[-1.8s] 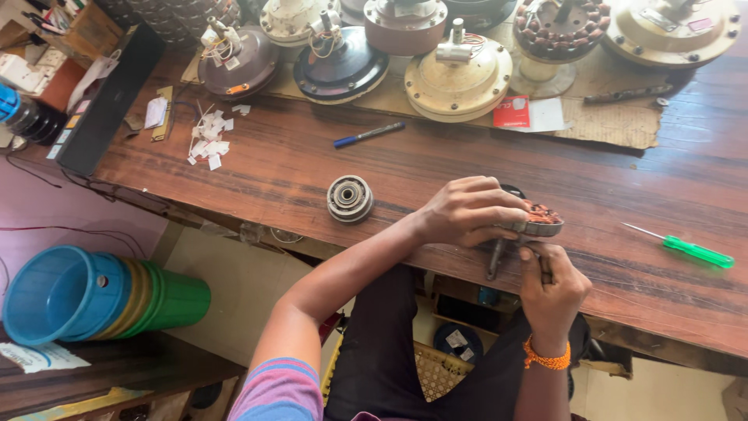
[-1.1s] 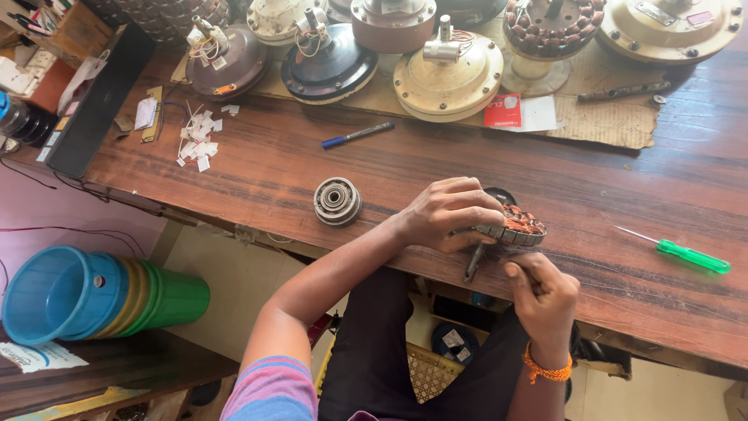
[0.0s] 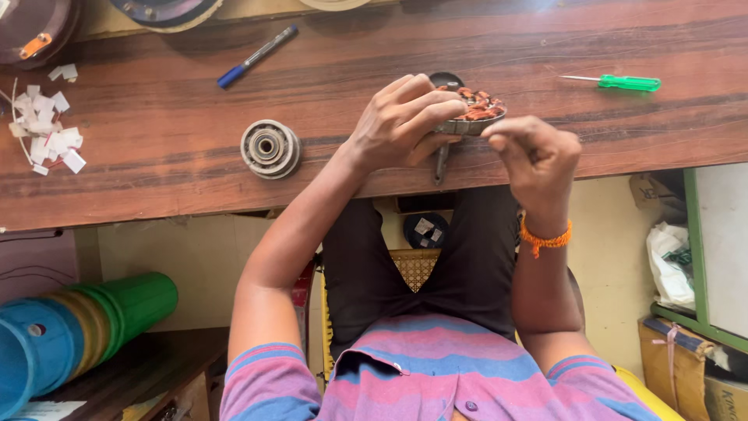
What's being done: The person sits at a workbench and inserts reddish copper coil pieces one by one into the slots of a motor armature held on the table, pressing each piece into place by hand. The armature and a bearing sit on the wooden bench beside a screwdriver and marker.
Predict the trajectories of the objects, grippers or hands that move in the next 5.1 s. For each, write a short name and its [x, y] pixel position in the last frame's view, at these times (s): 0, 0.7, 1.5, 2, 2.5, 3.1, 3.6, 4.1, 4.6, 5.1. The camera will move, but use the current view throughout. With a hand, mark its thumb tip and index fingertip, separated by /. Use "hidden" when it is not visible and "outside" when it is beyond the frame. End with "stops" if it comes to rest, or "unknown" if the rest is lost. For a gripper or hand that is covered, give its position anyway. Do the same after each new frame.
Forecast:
left hand: [454, 140]/[461, 107] [478, 96]/[479, 61] [443, 139]/[447, 109] [446, 155]/[447, 121] [464, 136]/[446, 119] [465, 134]/[445, 118] [443, 116]/[448, 106] [455, 147]/[448, 113] [464, 132]/[444, 113] [475, 96]/[476, 79]
right hand: [492, 134]/[492, 131] [489, 66]/[506, 68] [456, 146]/[459, 148] [460, 153]/[456, 152] [476, 157]/[467, 153] [481, 80]/[485, 80] [463, 120]/[476, 118] [456, 153]/[456, 155] [497, 113]/[502, 116] [484, 66]/[501, 68]

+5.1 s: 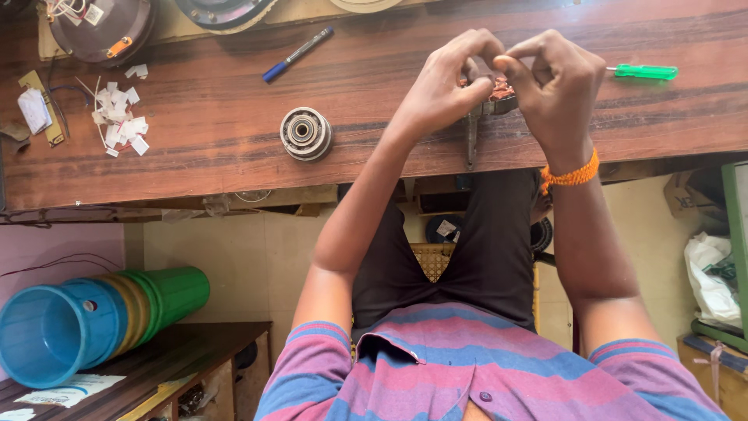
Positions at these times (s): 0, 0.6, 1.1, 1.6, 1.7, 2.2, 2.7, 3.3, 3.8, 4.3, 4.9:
left hand: [492, 81]/[493, 67] [469, 121]/[469, 97] [481, 120]/[465, 97] [496, 89]/[485, 66] [492, 83]/[493, 71] [476, 113]/[472, 95] [477, 117]/[468, 94] [485, 84]/[488, 73] [468, 106]/[467, 97] [488, 117]/[467, 94] [491, 89]/[485, 70]
right hand: [500, 53]/[516, 55] [476, 137]/[474, 139] [522, 108]/[528, 105] [502, 53]/[512, 54] [503, 51]/[520, 51] [481, 133]/[478, 136] [527, 100]/[532, 99] [499, 54]/[512, 54] [471, 128]/[477, 127] [523, 112]/[527, 110] [495, 64]/[512, 66]

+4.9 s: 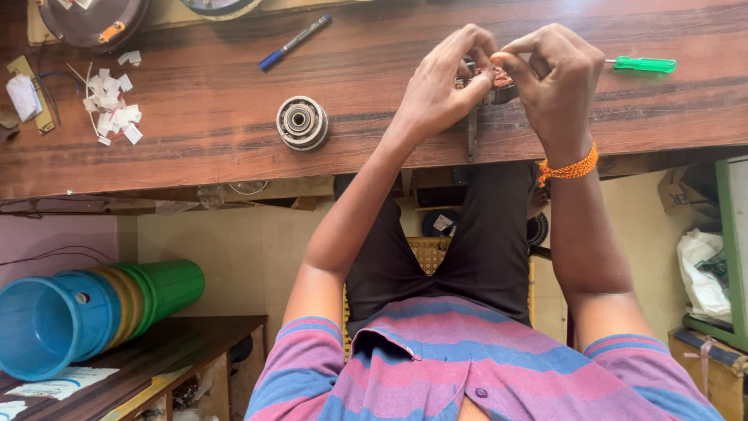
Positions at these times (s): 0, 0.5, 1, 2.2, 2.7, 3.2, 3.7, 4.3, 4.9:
left hand: [490, 79]/[484, 59] [479, 93]/[489, 64] [467, 82]/[475, 79] [489, 85]/[484, 53] [470, 90]/[469, 88] [490, 108]/[473, 83] [494, 99]/[468, 81] [482, 70]/[490, 69] [487, 89]/[498, 76]
right hand: [495, 54]/[512, 56] [490, 72]/[503, 79] [485, 83]/[496, 87] [502, 46]/[503, 47] [475, 104]/[489, 103] [522, 103]/[528, 99] [501, 55]/[509, 57] [500, 55]/[507, 55] [490, 86]/[502, 93]

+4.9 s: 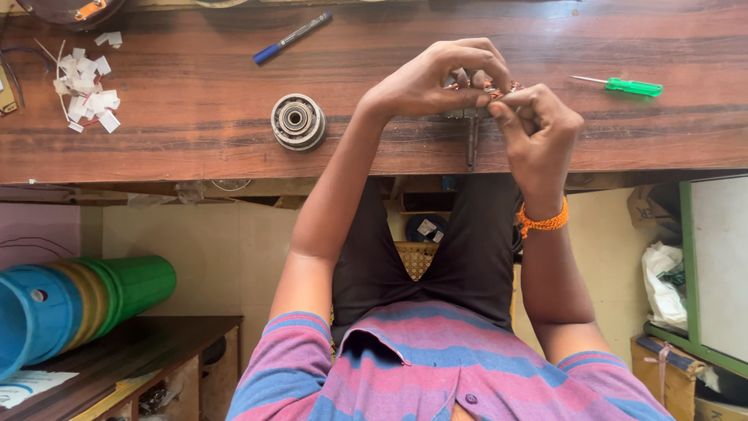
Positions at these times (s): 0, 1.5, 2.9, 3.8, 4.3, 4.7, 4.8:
left hand: [491, 101]/[502, 89] [490, 101]/[484, 54] [483, 123]/[470, 91] [494, 97]/[475, 67] [456, 98]/[467, 91] [479, 125]/[475, 88] [486, 124]/[476, 85]
right hand: [492, 99]/[504, 106] [494, 66]/[502, 64] [502, 106]/[508, 104] [488, 55]/[503, 50] [485, 110]/[494, 102] [468, 145]/[471, 143] [492, 143]/[490, 140]

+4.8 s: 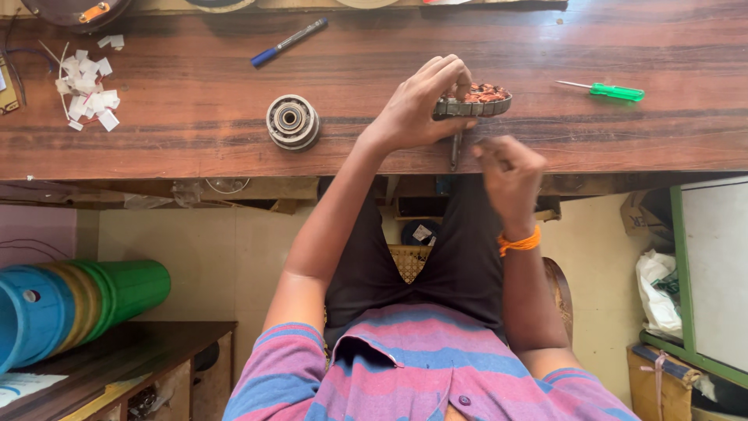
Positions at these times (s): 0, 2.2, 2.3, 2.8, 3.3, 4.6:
marker pen: [289, 42] hidden [285, 19] [480, 231] [540, 301] [571, 158]
blue marker cap: [262, 57] hidden hidden hidden hidden [425, 120]
right hand: [481, 144]/[479, 141] [547, 159]/[537, 164] [548, 174]/[537, 177] [459, 216]/[436, 195] [537, 306]/[520, 261] [542, 168]/[552, 136]

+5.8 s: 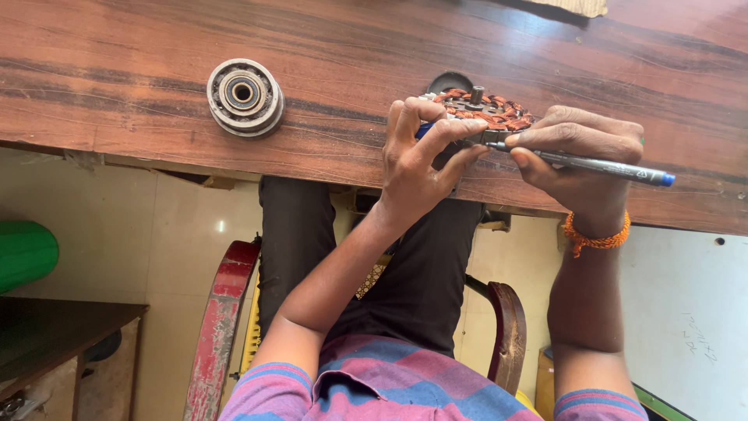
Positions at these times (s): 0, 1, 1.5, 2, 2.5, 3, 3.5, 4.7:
marker pen: [582, 163] [505, 219] [496, 200] [351, 45] [370, 67] [376, 73] stops
blue marker cap: [424, 131] [422, 185] [437, 196] [384, 135] [333, 78] [342, 87] stops
left hand: [489, 151]/[481, 123] [426, 153]/[438, 115] [447, 160]/[470, 140] [339, 91]/[336, 56] [324, 93]/[325, 87] [331, 93]/[332, 88] [339, 108]/[342, 101] [488, 141]/[494, 114]
right hand: [508, 144]/[519, 133] [467, 215]/[468, 195] [448, 204]/[466, 189] [503, 149]/[505, 143] [498, 164]/[502, 157] [506, 171]/[511, 165] [547, 158]/[537, 163] [523, 110]/[521, 109]

